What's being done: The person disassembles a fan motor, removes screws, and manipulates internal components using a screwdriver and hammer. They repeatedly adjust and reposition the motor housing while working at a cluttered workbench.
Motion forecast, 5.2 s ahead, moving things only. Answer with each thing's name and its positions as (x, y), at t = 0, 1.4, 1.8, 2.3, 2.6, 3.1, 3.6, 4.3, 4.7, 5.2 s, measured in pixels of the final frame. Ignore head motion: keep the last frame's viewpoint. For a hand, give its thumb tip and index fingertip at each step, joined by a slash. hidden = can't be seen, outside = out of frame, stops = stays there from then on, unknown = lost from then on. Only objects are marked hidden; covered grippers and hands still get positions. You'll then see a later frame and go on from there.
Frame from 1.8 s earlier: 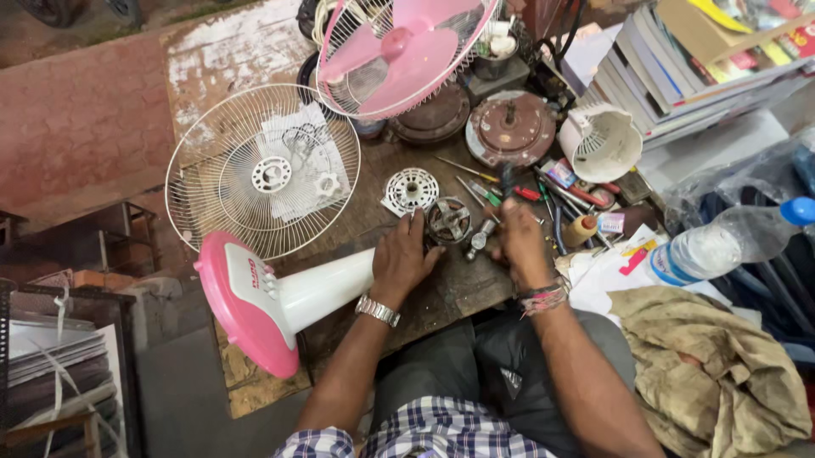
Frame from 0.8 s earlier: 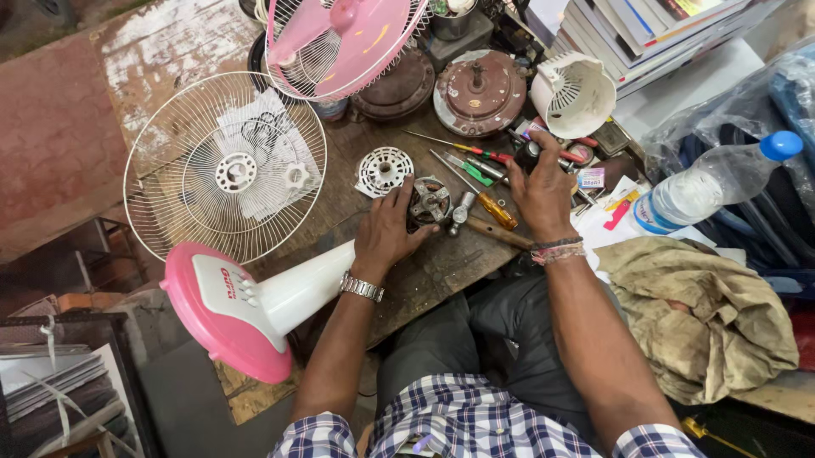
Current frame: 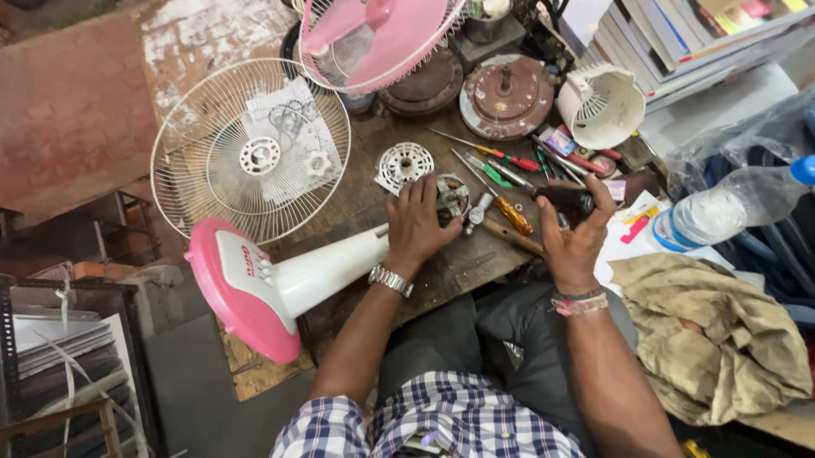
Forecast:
black-handled screwdriver: (555, 197) (515, 196) (504, 192) (490, 195) (493, 193) (523, 201) (494, 187) (486, 187) (492, 189) (500, 190)
left hand: (459, 221)/(429, 172) (463, 217)/(435, 173) (464, 218)/(437, 174) (465, 220)/(437, 177) (464, 219)/(437, 175) (473, 224)/(458, 186) (459, 222)/(440, 168) stops
right hand: (541, 203)/(589, 179) (508, 214)/(546, 174) (495, 213)/(528, 174) (494, 200)/(505, 177) (509, 206)/(536, 187) (521, 209)/(550, 174) (496, 195)/(509, 175) (488, 195)/(499, 175) (479, 199)/(514, 181) (478, 194)/(496, 168)

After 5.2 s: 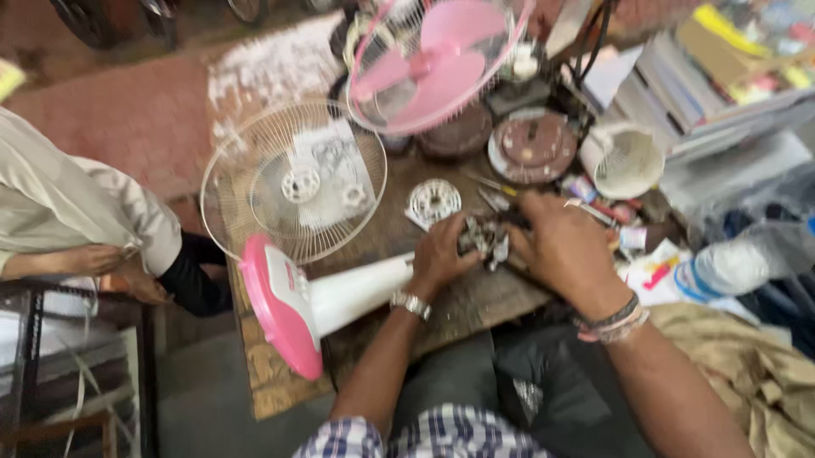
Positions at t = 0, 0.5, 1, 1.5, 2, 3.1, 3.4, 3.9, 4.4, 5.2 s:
black-handled screwdriver: (524, 224) (530, 226) (522, 225) hidden hidden hidden hidden (519, 212) (551, 251) (534, 233)
left hand: (481, 255)/(466, 209) (480, 260)/(461, 208) (480, 260)/(461, 210) (479, 259)/(461, 214) (472, 250)/(462, 215) (465, 252)/(461, 217) (465, 252)/(459, 218) (464, 250)/(460, 215) (462, 250)/(459, 213) (454, 253)/(448, 209)
right hand: (504, 228)/(522, 205) (520, 227)/(547, 216) (508, 226)/(549, 222) (493, 230)/(527, 214) (491, 226)/(491, 205) (496, 210)/(507, 192) (510, 228)/(541, 208) (526, 222)/(523, 198) (558, 266)/(561, 240) (469, 261)/(486, 255)

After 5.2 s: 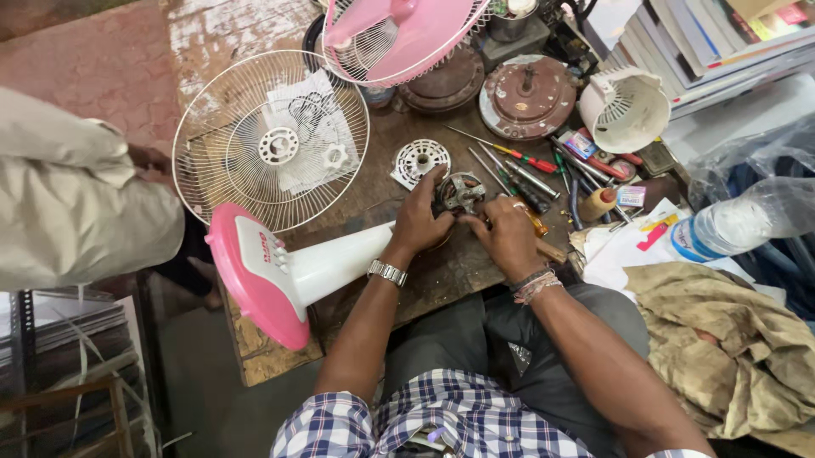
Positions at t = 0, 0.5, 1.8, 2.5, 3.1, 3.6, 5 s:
right hand: (465, 221)/(482, 214) (467, 219)/(479, 206) (482, 196)/(475, 180) (478, 191)/(482, 185) (482, 194)/(475, 180) (482, 196)/(472, 181) (494, 194)/(496, 187)

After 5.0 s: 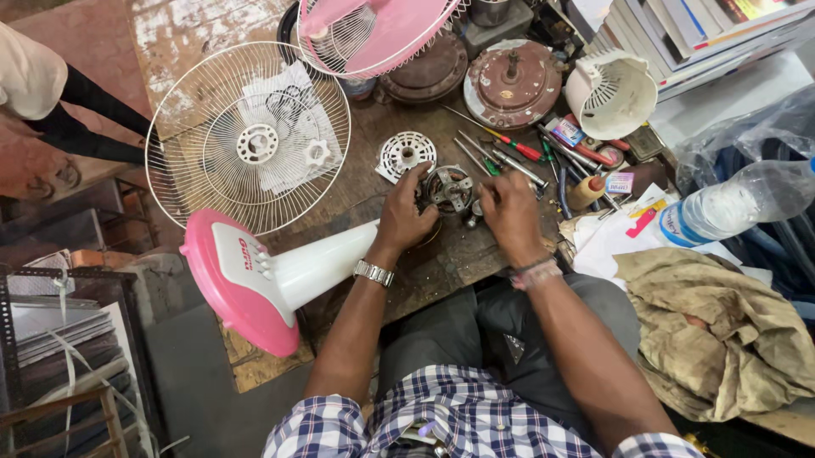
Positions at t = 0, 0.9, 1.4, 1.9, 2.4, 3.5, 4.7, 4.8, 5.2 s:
metal fan motor: (447, 190) (455, 194) (461, 196) stops
left hand: (432, 207)/(428, 163) (447, 192)/(440, 168) (455, 182)/(455, 172) stops
right hand: (484, 193)/(487, 186) (464, 225)/(476, 191) (464, 229)/(480, 191) (460, 236)/(480, 191) (460, 229)/(475, 185) (459, 232)/(471, 186) stops

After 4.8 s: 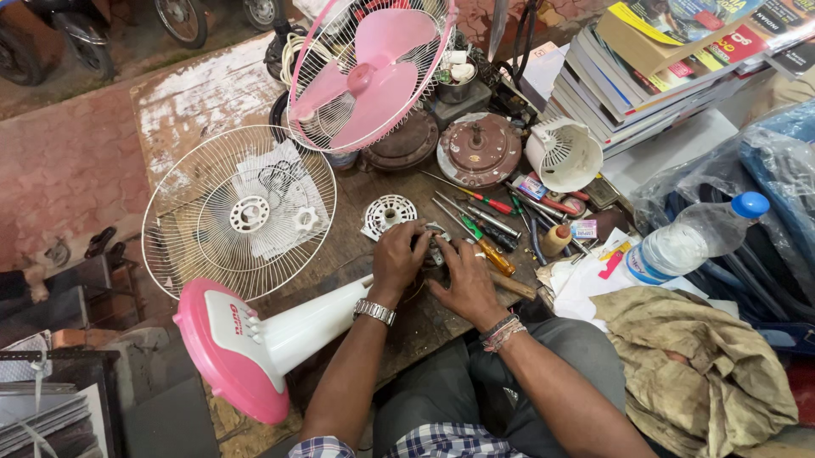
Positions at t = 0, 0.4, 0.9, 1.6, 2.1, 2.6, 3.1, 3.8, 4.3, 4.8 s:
metal fan motor: (433, 247) (435, 247) (432, 246) (416, 234) (414, 229) (412, 228) (413, 228) (413, 236) (418, 235) (417, 230)
left hand: (428, 233)/(423, 224) (429, 233)/(424, 222) (426, 233)/(419, 226) (403, 213)/(394, 214) (400, 207)/(392, 210) (398, 204)/(390, 205) (439, 265)/(429, 255) (414, 267)/(390, 223) stops
right hand: (430, 284)/(440, 236) (431, 284)/(441, 234) (438, 278)/(445, 232) (454, 291)/(454, 288) (439, 295)/(440, 291) (436, 257)/(425, 256) (443, 248)/(431, 252) (533, 284)/(528, 275) (585, 268)/(584, 269) (611, 248)/(605, 242)

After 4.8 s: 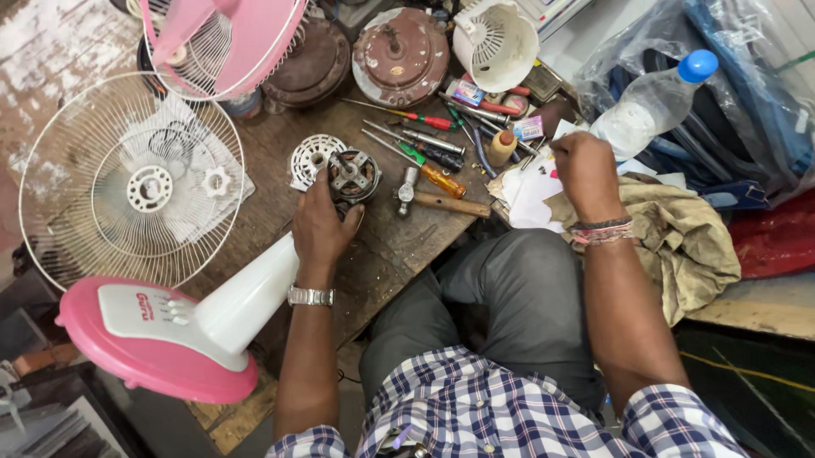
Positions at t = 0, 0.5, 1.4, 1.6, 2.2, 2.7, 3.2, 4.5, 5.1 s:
metal fan motor: (353, 176) (343, 180) (343, 191) (345, 203) (339, 194) (334, 196) (333, 195) stops
pink and white fan stand: (201, 322) (201, 322) (185, 334) (184, 350) (184, 339) (197, 345) (194, 339) stops
left hand: (359, 211)/(322, 170) (353, 219)/(302, 170) (341, 226)/(310, 202) (343, 238)/(322, 218) (337, 223)/(304, 198) (322, 247)/(293, 207) (327, 242)/(332, 227) (279, 216)/(279, 211) (283, 207)/(279, 204)
right hand: (558, 147)/(551, 142) (402, 190)/(397, 172) (369, 214)/(364, 165) (370, 220)/(364, 176) (359, 222)/(358, 162) (369, 223)/(360, 171) (376, 221)/(362, 190) (361, 220)/(358, 215) (377, 232)/(368, 224)

